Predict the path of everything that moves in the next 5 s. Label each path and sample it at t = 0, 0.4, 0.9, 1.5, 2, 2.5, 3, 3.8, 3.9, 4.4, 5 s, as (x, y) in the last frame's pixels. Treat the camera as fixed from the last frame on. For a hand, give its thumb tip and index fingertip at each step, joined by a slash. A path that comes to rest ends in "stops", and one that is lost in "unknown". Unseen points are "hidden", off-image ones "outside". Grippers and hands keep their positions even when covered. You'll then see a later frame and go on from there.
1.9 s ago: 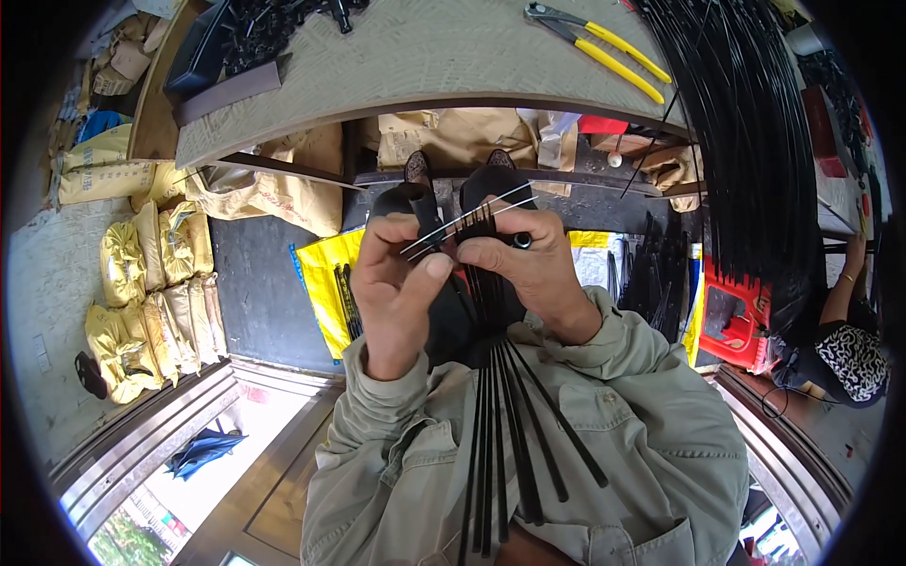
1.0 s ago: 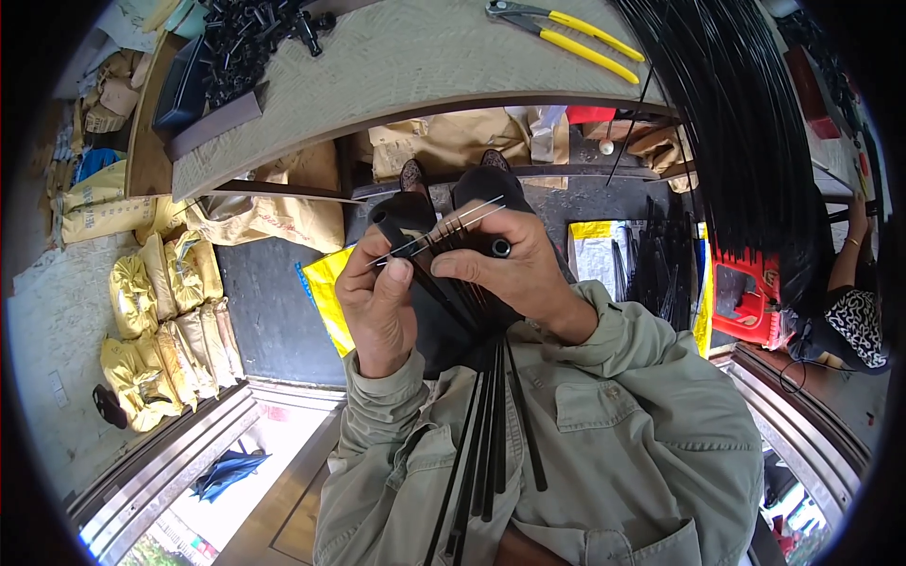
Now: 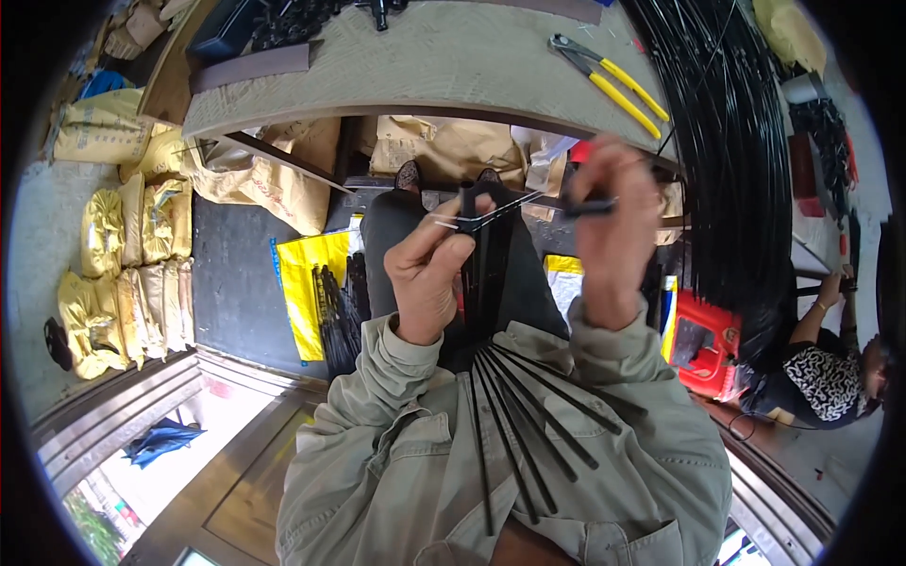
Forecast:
bundle of black umbrella ribs with wire: (481, 333) (476, 344) (481, 346) (482, 342) (482, 339) (481, 341) (486, 336) (483, 344) (476, 345) (347, 251) (293, 298)
black plastic umbrella runner tube: (589, 208) (498, 146) (485, 163) (478, 164) (470, 168) (422, 176) (384, 185) (392, 211) (410, 218) (397, 206) (300, 247)
left hand: (466, 236)/(469, 205) (489, 241)/(492, 212) (481, 242)/(479, 210) (478, 231)/(474, 192) (468, 235)/(463, 197) (428, 241)/(433, 205) (399, 244)/(418, 205) (396, 270)/(423, 216) (408, 266)/(437, 219) (414, 256)/(372, 207) (323, 281)/(308, 254)
right hand: (600, 161)/(583, 151) (480, 151)/(450, 114) (488, 189)/(450, 112) (493, 185)/(451, 114) (480, 196)/(447, 109) (454, 240)/(469, 196) (445, 242)/(437, 234) (444, 273)/(434, 265) (455, 282)/(443, 273) (419, 253)/(429, 244) (360, 277)/(367, 260)

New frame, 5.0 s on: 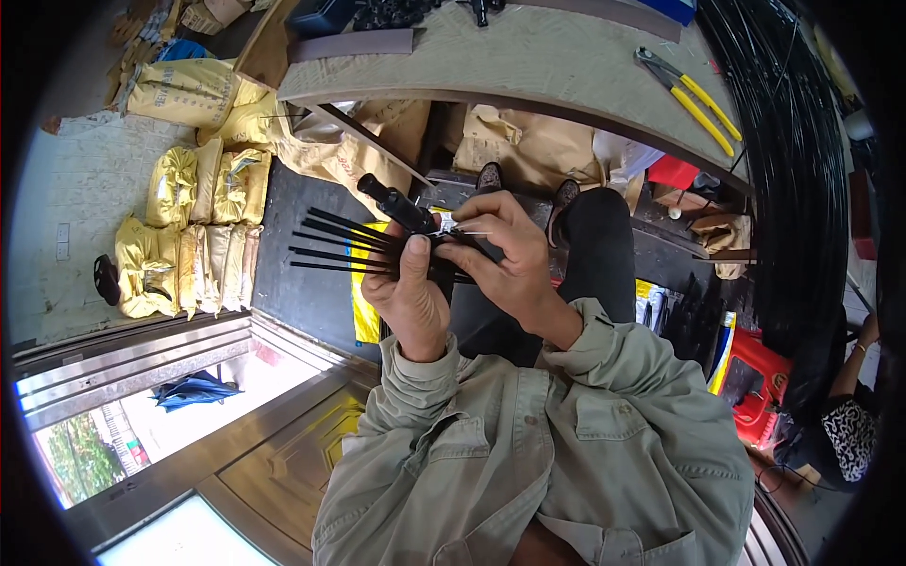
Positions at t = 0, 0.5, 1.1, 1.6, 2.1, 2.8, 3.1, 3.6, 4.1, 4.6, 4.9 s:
bundle of black umbrella ribs with wire: (379, 252) (394, 243) (389, 253) (392, 254) (391, 249) (391, 254) (394, 258) (390, 267) (431, 251) (481, 184) (498, 187)
black plastic umbrella runner tube: (396, 205) (400, 201) (395, 217) (402, 220) (398, 222) (396, 231) (399, 241) (394, 251) (454, 257) (491, 171) (507, 175)
left hand: (413, 241)/(401, 215) (436, 249)/(418, 212) (419, 250)/(413, 222) (412, 255)/(419, 226) (401, 252)/(431, 225) (401, 259)/(433, 229) (414, 268)/(438, 230) (415, 280)/(446, 245) (473, 271)/(473, 245) (522, 196)/(500, 171) (529, 199)/(504, 170)
right hand: (450, 244)/(459, 229) (444, 248)/(463, 226) (446, 268)/(459, 247) (455, 261)/(458, 248) (451, 272)/(460, 254) (457, 267)/(463, 249) (458, 272)/(468, 259) (451, 280)/(464, 244) (473, 265)/(485, 238) (566, 155)/(570, 144) (642, 86)/(649, 83)

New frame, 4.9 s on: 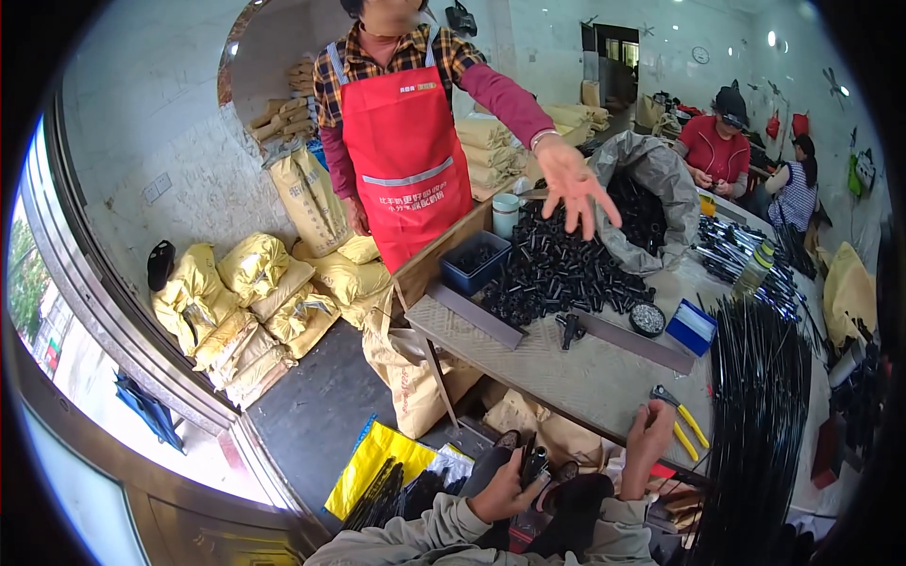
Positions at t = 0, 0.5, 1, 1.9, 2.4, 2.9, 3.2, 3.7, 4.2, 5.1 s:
bundle of black umbrella ribs with wire: (529, 464) (523, 454) (519, 455) (516, 454) (516, 453) (515, 453) (516, 453) (518, 453) (497, 450) (479, 452)
black plastic umbrella runner tube: (538, 458) (531, 450) (527, 450) (524, 451) (525, 451) (524, 449) (524, 448) (524, 447) (508, 454) (490, 450)
yellow-handled pincers: (679, 417) (679, 417) (679, 417) (679, 417) (679, 417) (679, 417) (679, 417) (679, 417) (679, 421) (703, 421)
left hand: (546, 476)/(538, 455) (539, 471)/(529, 449) (537, 474)/(529, 454) (535, 471)/(527, 455) (535, 470)/(527, 454) (535, 472)/(523, 440) (535, 472)/(524, 439) (535, 472)/(527, 448) (524, 471)/(519, 467) (508, 469)/(502, 463)

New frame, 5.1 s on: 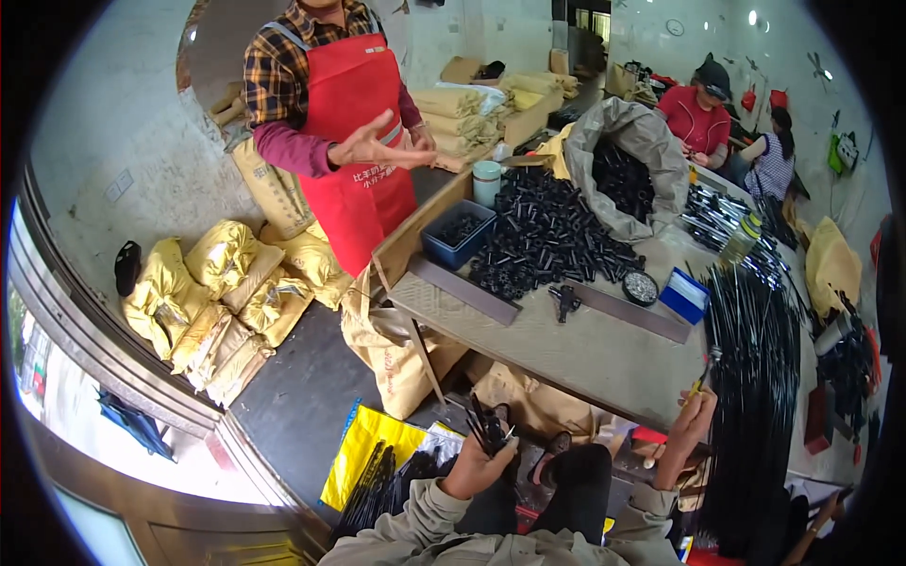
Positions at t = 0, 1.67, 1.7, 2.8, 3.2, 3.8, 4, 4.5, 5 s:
bundle of black umbrella ribs with wire: (483, 427) (514, 477) (516, 478) (507, 461) (508, 459) (518, 468) (504, 499) (505, 500) (513, 501)
black plastic umbrella runner tube: (494, 424) (532, 471) (532, 472) (524, 463) (527, 462) (542, 465) (532, 502) (528, 500) (540, 503)
yellow-handled pincers: (701, 379) (617, 453) (619, 452) (623, 451) (616, 458) (603, 479) (603, 513) (599, 520) (593, 523)
left hand: (515, 442)/(509, 437) (549, 476)/(548, 469) (549, 476)/(549, 469) (548, 475)/(546, 463) (539, 473)/(543, 462) (545, 482)/(554, 461) (539, 526)/(567, 487) (537, 529)/(565, 490) (541, 532)/(571, 494)
right hand: (685, 389)/(690, 389) (573, 482)/(587, 462) (570, 481)/(584, 462) (617, 451)/(618, 440) (599, 442)/(608, 441) (610, 498)/(615, 481) (608, 544)/(596, 519) (601, 550)/(598, 509) (614, 557)/(595, 523)

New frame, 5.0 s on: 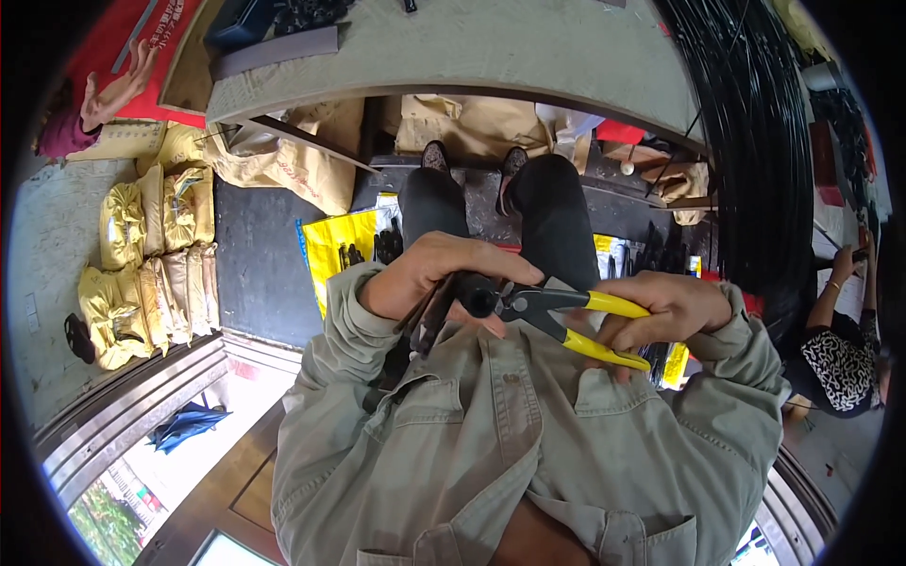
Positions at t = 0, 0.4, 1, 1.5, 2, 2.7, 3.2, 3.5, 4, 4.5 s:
bundle of black umbrella ribs with wire: (436, 308) (427, 285) (347, 274) (351, 269) (337, 260) (333, 265) (339, 272) (350, 269) (349, 246) (360, 182)
black plastic umbrella runner tube: (478, 297) (461, 262) (366, 254) (374, 249) (354, 244) (355, 250) (373, 257) (384, 255) (388, 224) (424, 176)
yellow-handled pincers: (573, 317) (564, 260) (468, 163) (449, 129) (506, 192) (492, 244) (512, 275) (512, 259) (501, 231) (499, 268)
left hand: (498, 343)/(523, 272) (510, 306)/(502, 240) (445, 245)/(393, 171) (438, 243)/(398, 171) (427, 240)/(388, 160) (432, 263)/(408, 180) (432, 305)/(444, 224) (445, 301)/(452, 227) (409, 253)/(438, 202) (355, 208)/(458, 189)
right hand: (620, 364)/(581, 304) (584, 280)/(579, 246) (440, 260)/(444, 207) (438, 227)/(448, 212) (537, 178)/(517, 143) (539, 258)/(521, 231) (569, 302)/(549, 253) (558, 297)/(534, 257) (550, 247)/(522, 218) (551, 289)/(529, 335)

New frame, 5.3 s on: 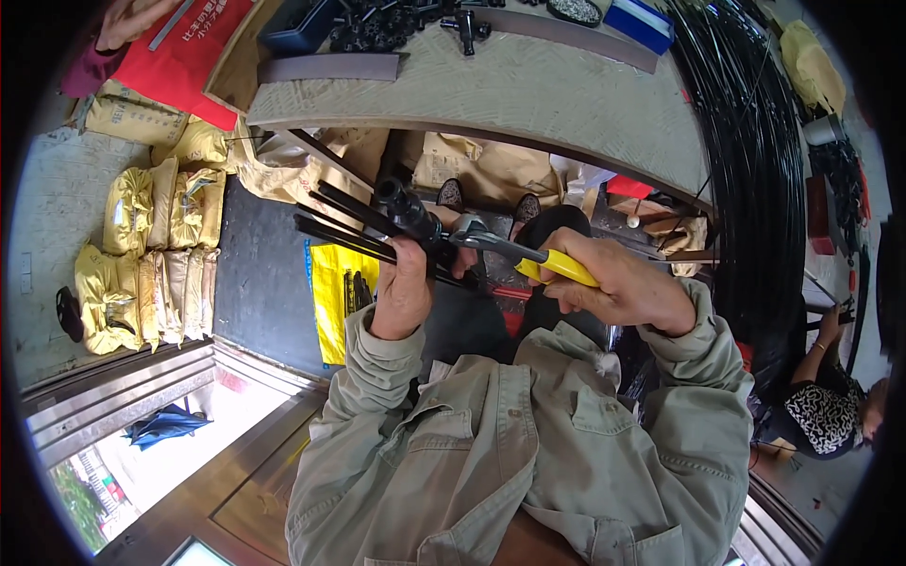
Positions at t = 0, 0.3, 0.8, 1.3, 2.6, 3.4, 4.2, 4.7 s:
bundle of black umbrella ribs with wire: (375, 238) (374, 240) (376, 241) (368, 238) (364, 240) (432, 321) (398, 301) (395, 304)
black plastic umbrella runner tube: (406, 211) (408, 214) (411, 213) (360, 207) (392, 212) (474, 285) (433, 273) (431, 272)
yellow-handled pincers: (527, 256) (523, 262) (523, 260) (602, 65) outside (580, 235) (558, 276) (555, 259)
left hand: (387, 230)/(463, 232) (399, 244)/(465, 234) (394, 247)/(462, 227) (367, 223)/(418, 202) (386, 220)/(436, 202) (472, 313)/(501, 274) (434, 305)/(479, 263) (431, 300)/(473, 246)
right hand: (550, 295)/(555, 273) (538, 293)/(545, 279) (540, 287)/(540, 265) (573, 104)/(583, 106) (566, 20)/(566, 26) (508, 302)/(509, 286) (600, 278)/(576, 248) (606, 254)/(587, 224)

